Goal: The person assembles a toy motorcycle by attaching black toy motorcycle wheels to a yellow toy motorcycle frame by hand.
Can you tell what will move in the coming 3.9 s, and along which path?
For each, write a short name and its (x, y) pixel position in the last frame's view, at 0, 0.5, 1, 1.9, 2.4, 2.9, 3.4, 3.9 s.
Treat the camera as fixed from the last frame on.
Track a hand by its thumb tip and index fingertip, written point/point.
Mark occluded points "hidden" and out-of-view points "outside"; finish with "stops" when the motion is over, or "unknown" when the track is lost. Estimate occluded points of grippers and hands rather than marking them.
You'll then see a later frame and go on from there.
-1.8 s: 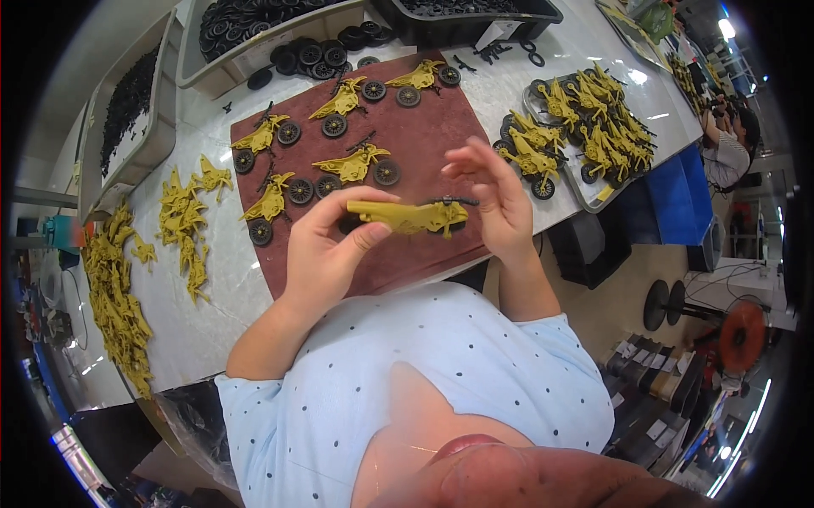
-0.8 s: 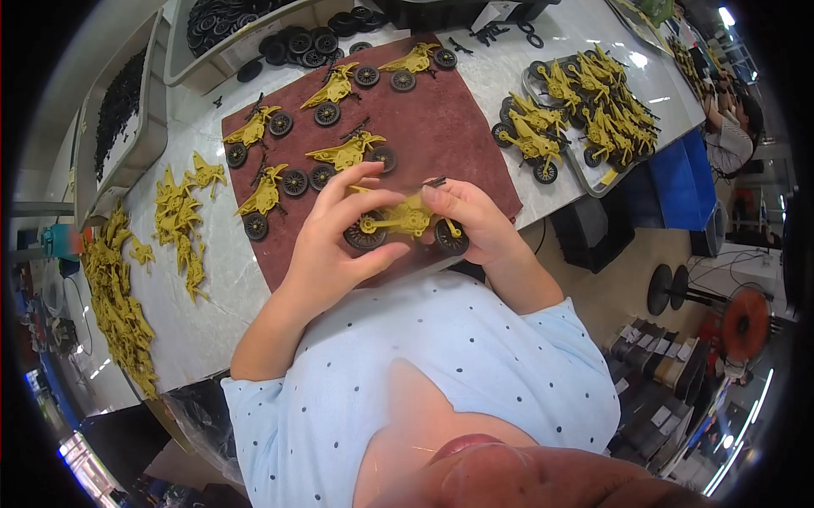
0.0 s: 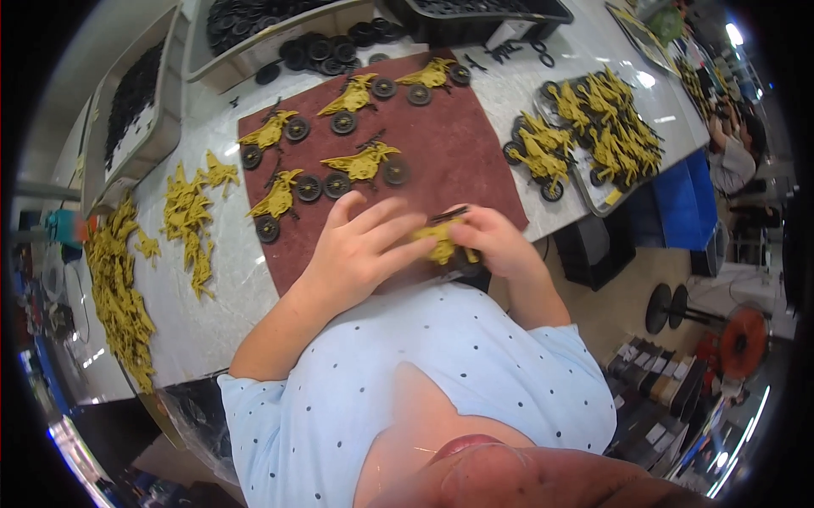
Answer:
yellow toy motorcycle: (441, 241) (510, 189) stops
yellow motorcycle frame half: (219, 173) (223, 170) (299, 139) (367, 157) (366, 158) (371, 156) (372, 154) (363, 171)
left hand: (406, 258)/(422, 237) (233, 186)/(224, 181) (316, 170)/(294, 140) (355, 178)/(356, 151) (355, 182)/(358, 155) (359, 177)/(364, 153) (364, 178)/(366, 157) (366, 192)/(366, 172)
right hand: (451, 224)/(439, 229) (531, 182)/(555, 178) (367, 164)/(359, 152) (378, 151)/(385, 129) (378, 155)/(391, 137) (379, 159)/(393, 139) (375, 167)/(387, 137) (387, 177)/(376, 162)

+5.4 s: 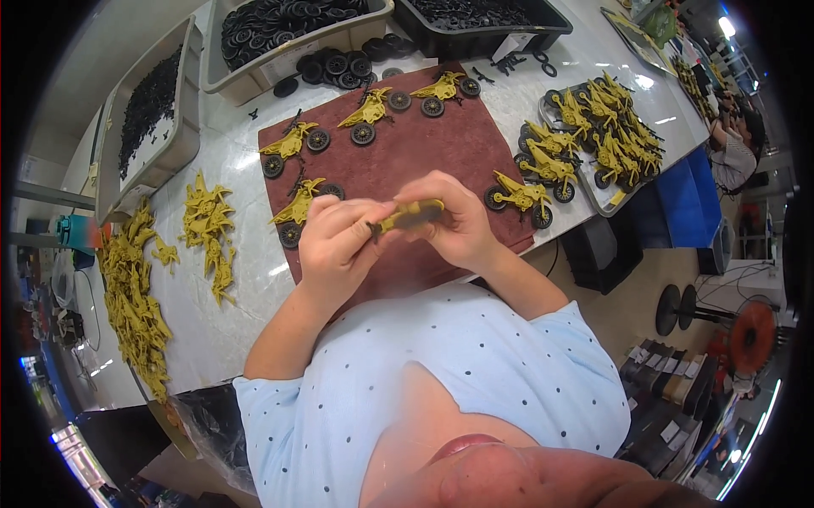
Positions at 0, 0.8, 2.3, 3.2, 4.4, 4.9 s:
yellow toy motorcycle: (407, 217) (392, 221) (441, 209) stops
yellow motorcycle frame half: (407, 213) (392, 223) hidden hidden hidden hidden
yellow motorcycle frame half: hidden hidden (277, 178) (309, 197) (306, 202) (303, 202)
left hand: (394, 233)/(389, 212) (380, 240)/(373, 211) (281, 194)/(271, 161) (309, 222)/(299, 201) (308, 219)/(302, 195) (306, 216)/(298, 196)
right hand: (410, 230)/(404, 190) (417, 228)/(405, 200) (303, 179)/(304, 161) (313, 190)/(325, 173) (323, 201)/(305, 191) (320, 203)/(308, 194)

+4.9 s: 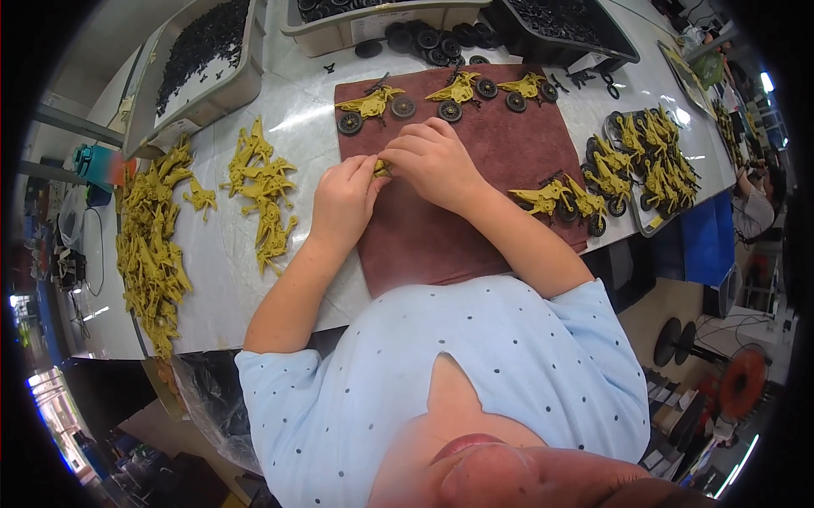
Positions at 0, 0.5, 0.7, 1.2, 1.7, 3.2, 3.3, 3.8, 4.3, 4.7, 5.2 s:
yellow toy motorcycle: (380, 166) (382, 158) (390, 167) (395, 174) (404, 169) (515, 231) stops
yellow motorcycle frame half: (380, 165) (386, 158) (392, 166) (394, 173) (402, 170) hidden hidden hidden hidden hidden hidden
yellow motorcycle frame half: hidden hidden hidden hidden hidden (314, 174) (341, 180) (385, 89) (379, 97) (379, 98) (371, 104)
left hand: (379, 180)/(376, 158) (378, 175)/(372, 157) (393, 174)/(383, 153) (394, 197)/(385, 138) (371, 174)/(376, 157) (299, 156)/(295, 148) (343, 154)/(340, 137) (381, 111)/(375, 81) (372, 115)/(365, 104) (370, 114)/(363, 108) (365, 110)/(365, 90)
right hand: (398, 170)/(389, 158) (403, 167)/(397, 129) (406, 179)/(400, 148) (420, 168)/(404, 153) (446, 163)/(442, 114) (346, 163)/(340, 134) (344, 166)/(339, 127) (389, 82)/(387, 66) (384, 99)/(392, 86) (386, 97)/(392, 90) (383, 109)/(375, 96)

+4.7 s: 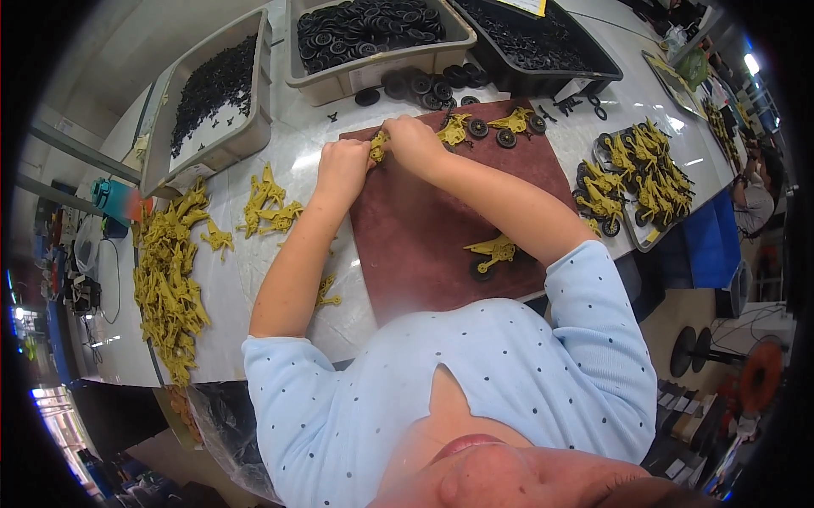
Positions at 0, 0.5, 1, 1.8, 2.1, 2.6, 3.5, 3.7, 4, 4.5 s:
yellow toy motorcycle: (379, 146) (372, 153) (384, 164) (442, 218) (452, 250) (431, 220) (483, 249) (497, 249) (488, 251) (488, 251)
yellow motorcycle frame half: (379, 145) (373, 151) (385, 160) (432, 207) (442, 238) (426, 216) (483, 249) (497, 248) (488, 251) (488, 251)
yellow motorcycle frame half: hidden hidden hidden (311, 260) (311, 260) (311, 260) (311, 260) (318, 245) (315, 249) (466, 127)
left hand: (372, 160)/(366, 155) (368, 157)/(366, 138) (380, 173)/(381, 151) (403, 236)/(402, 208) (425, 257)/(433, 237) (406, 253)/(419, 232) (410, 262)/(406, 237) (312, 258)/(308, 235) (302, 271)/(300, 244) (447, 151)/(442, 129)
right hand: (386, 143)/(391, 136) (384, 154)/(375, 143) (400, 157)/(394, 151) (445, 232)/(442, 175) (449, 238)/(451, 223) (453, 226)/(439, 200) (496, 238)/(492, 217) (508, 246)/(510, 220) (506, 216)/(511, 190) (444, 115)/(451, 110)

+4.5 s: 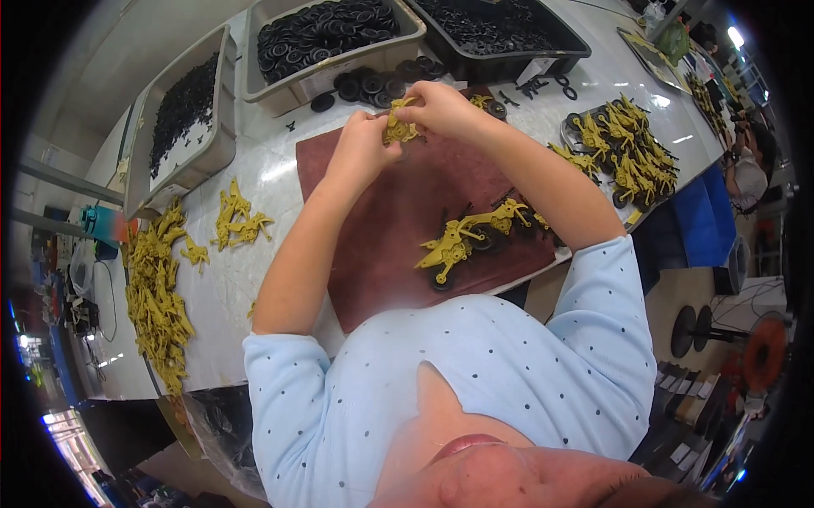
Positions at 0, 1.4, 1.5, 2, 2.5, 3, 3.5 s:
yellow toy motorcycle: (402, 131) (403, 152) (407, 171) (416, 208) (417, 220) (431, 256) (433, 248)
yellow motorcycle frame half: (401, 123) (410, 143) (409, 161) (382, 221) (341, 266) (363, 310) (325, 318)
left hand: (399, 148)/(394, 126) (401, 170)/(399, 157) (398, 192)/(400, 181) (403, 238)/(406, 217) (397, 243)/(391, 216) (409, 283)/(406, 253) (422, 273)/(410, 245)
right hand: (394, 112)/(403, 106) (434, 158)/(403, 132) (429, 182)/(401, 146) (422, 227)/(411, 200) (420, 240)/(407, 196) (429, 286)/(422, 233) (439, 270)/(433, 218)

